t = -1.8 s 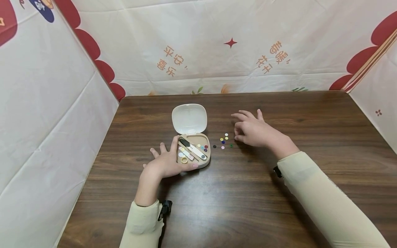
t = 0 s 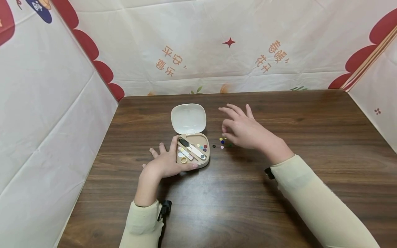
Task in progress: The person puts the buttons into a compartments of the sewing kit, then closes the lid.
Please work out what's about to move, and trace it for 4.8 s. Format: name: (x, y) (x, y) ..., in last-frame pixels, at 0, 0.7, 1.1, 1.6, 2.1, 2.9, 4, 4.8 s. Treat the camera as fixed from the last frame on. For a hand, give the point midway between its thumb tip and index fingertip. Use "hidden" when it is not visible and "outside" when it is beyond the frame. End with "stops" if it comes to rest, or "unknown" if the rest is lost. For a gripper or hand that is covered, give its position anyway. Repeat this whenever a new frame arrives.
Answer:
right hand: (231, 136) (226, 136) (220, 137) (213, 142) (212, 144) (211, 144) (221, 139) (235, 144)

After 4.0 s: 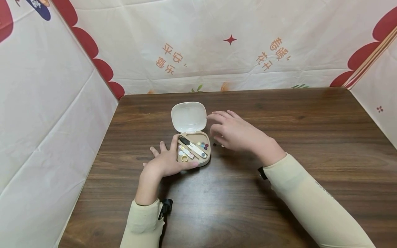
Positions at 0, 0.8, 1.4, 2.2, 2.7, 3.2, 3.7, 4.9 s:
right hand: (221, 137) (236, 142) (239, 144) (240, 144) (242, 145) (244, 147) (239, 142) (215, 141)

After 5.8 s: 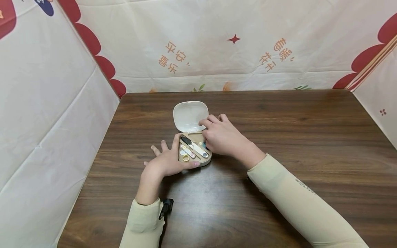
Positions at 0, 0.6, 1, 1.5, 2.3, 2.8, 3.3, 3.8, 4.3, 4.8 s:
right hand: (215, 139) (218, 132) (229, 132) (235, 134) (235, 137) (235, 137) (235, 137) (234, 138) (238, 135) (234, 129)

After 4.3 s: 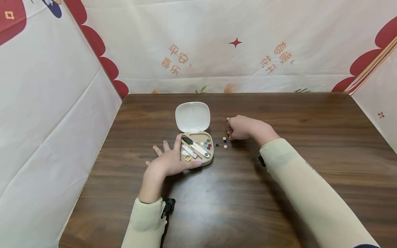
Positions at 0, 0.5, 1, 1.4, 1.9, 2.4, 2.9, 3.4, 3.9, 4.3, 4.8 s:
pale yellow button: hidden (228, 131) (221, 130) (214, 133) hidden hidden hidden hidden hidden hidden hidden
right hand: (239, 135) (235, 129) (228, 129) (223, 132) (218, 135) (216, 136) (214, 137) (212, 139) stops

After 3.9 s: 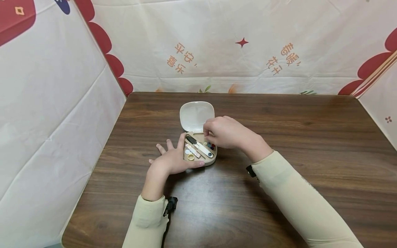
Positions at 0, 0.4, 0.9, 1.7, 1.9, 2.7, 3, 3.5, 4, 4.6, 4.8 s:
right hand: (215, 138) (214, 139) (215, 141) (216, 142) (216, 143) (223, 132) (233, 132) (243, 138) (241, 136) (240, 131) (240, 132)

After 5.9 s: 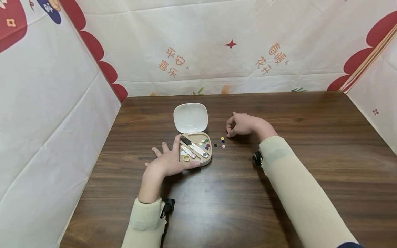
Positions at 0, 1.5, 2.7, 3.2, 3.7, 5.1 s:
white button: (227, 134) hidden (215, 134) (209, 137) (202, 136) hidden
right hand: (236, 134) (240, 138) (223, 135) (217, 138) (209, 138) (207, 142)

